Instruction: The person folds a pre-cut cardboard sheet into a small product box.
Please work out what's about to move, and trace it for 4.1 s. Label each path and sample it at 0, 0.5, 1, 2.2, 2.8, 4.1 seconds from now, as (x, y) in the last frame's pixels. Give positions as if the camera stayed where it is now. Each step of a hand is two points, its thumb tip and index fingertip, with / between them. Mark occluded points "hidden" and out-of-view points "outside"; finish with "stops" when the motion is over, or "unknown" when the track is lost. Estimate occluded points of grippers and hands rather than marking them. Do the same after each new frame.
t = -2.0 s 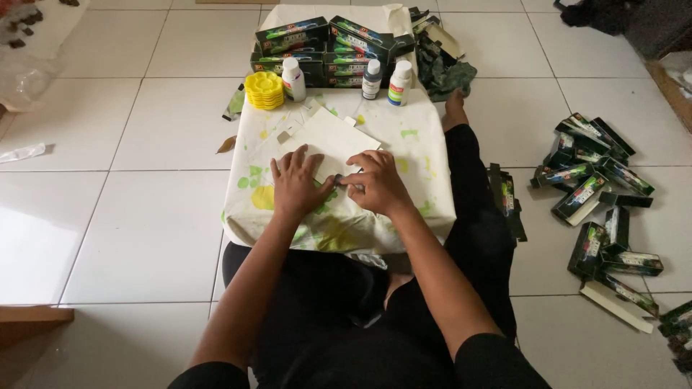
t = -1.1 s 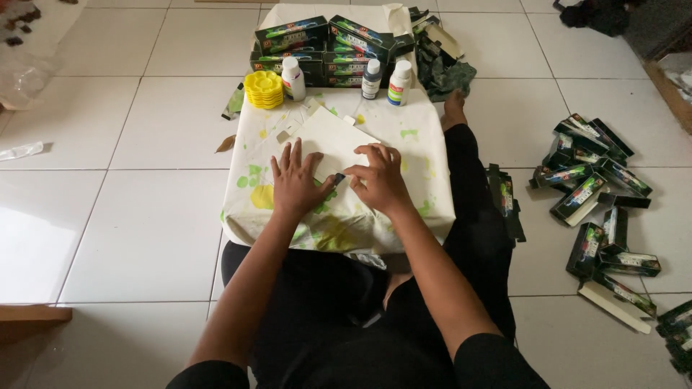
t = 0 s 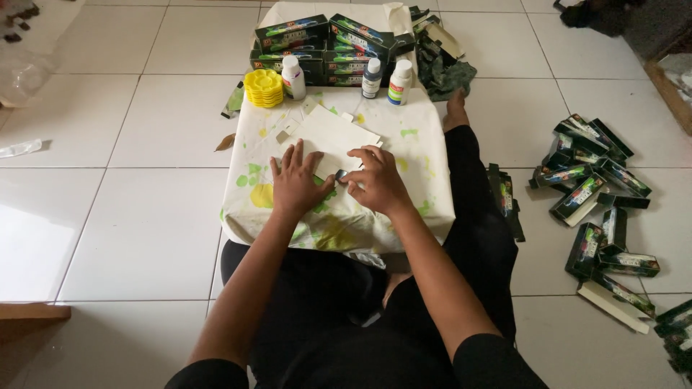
right hand: (351, 184)/(345, 183) (351, 184)/(344, 183) (357, 171)/(353, 170) (352, 180)/(346, 178) (354, 179)/(348, 177) (351, 188)/(343, 187)

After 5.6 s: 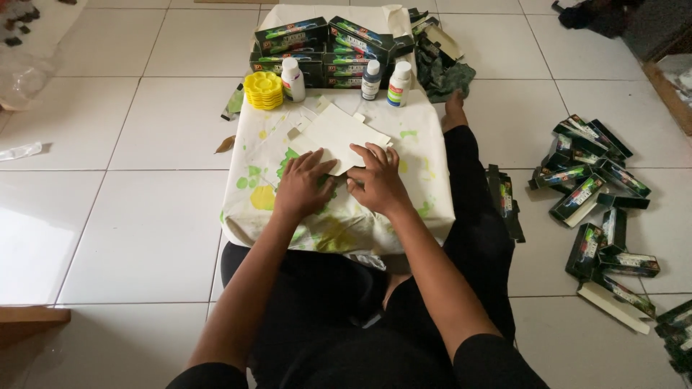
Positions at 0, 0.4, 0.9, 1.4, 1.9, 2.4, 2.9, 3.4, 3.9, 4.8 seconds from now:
left hand: (333, 180)/(335, 162) (328, 175)/(334, 161) (336, 184)/(331, 162) (336, 184)/(331, 164) (337, 184)/(331, 163) (336, 185)/(331, 163) (336, 185)/(331, 163) (336, 184)/(331, 163) (343, 191)/(331, 160) (331, 168)/(326, 167)

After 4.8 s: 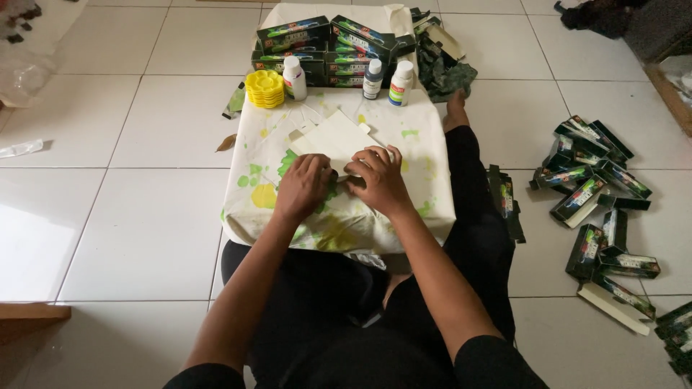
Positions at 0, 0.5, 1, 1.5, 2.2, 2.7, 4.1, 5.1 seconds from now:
left hand: (332, 167)/(327, 166) (329, 167)/(325, 167) (334, 175)/(326, 171) (317, 174)/(318, 164) (329, 181)/(332, 172) (323, 179)/(322, 167) (331, 187)/(327, 163) (331, 185)/(327, 162)
right hand: (348, 183)/(349, 168) (349, 176)/(350, 171) (347, 185)/(347, 177) (362, 170)/(363, 166) (357, 175)/(349, 166) (360, 170)/(354, 162) (387, 158)/(374, 149) (386, 155)/(384, 140)

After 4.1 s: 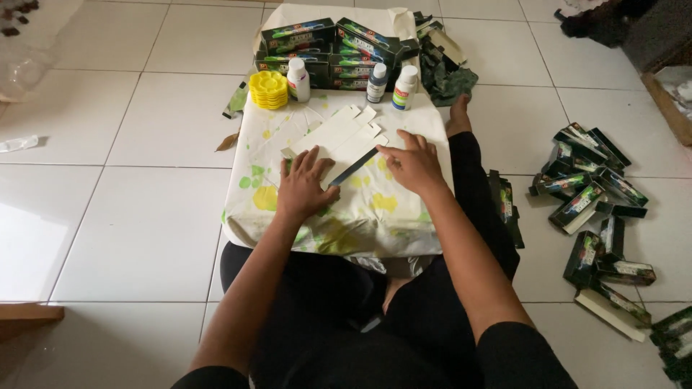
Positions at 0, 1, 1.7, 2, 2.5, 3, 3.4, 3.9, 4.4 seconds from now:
right hand: (390, 159)/(377, 150) (389, 157)/(387, 142) (391, 162)/(383, 145) (391, 163)/(385, 145) (347, 192)/(341, 184) (388, 154)/(380, 149) (361, 179)/(346, 171) (382, 161)/(366, 153) (384, 164)/(368, 149)

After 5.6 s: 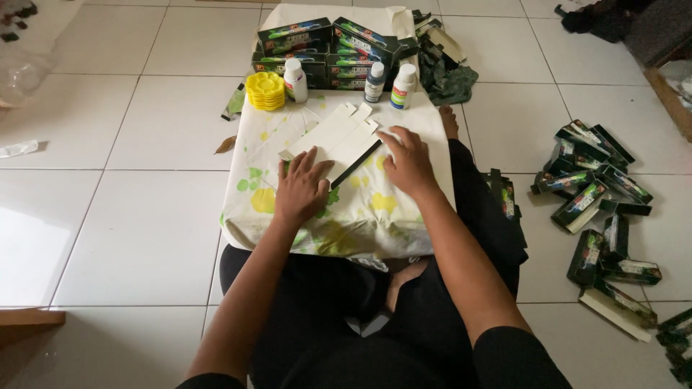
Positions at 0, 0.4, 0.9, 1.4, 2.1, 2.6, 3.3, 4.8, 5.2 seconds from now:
left hand: (322, 182)/(331, 166) (329, 190)/(331, 163) (331, 188)/(329, 166) (335, 187)/(326, 173) stops
right hand: (389, 160)/(376, 133) (370, 168)/(361, 163) (370, 169)/(363, 151) (372, 170)/(365, 150) (373, 164)/(365, 150) (311, 268)/(294, 251) (298, 239)/(287, 235) (354, 339)/(329, 314) (347, 363)/(332, 339)

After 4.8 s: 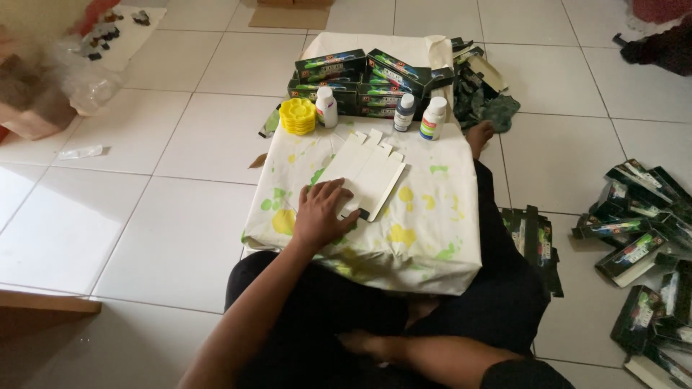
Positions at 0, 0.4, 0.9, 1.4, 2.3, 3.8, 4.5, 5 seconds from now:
flat pre-cut cardboard box sheet: (360, 175) (364, 174) (362, 175) (363, 174) (351, 168) (328, 199) stops
left hand: (358, 214)/(350, 199) (359, 212)/(351, 196) (358, 212)/(350, 197) (359, 213)/(349, 190) (349, 206)/(348, 195) (365, 209)/(365, 195) (365, 213)/(366, 202) (366, 211)/(366, 202)
right hand: (363, 370)/(341, 338) outside/(341, 366) (333, 384)/(338, 372) (348, 344)/(351, 353) (375, 202)/(374, 196) (392, 194)/(378, 193) (391, 191)/(388, 191) (385, 195)/(383, 196)

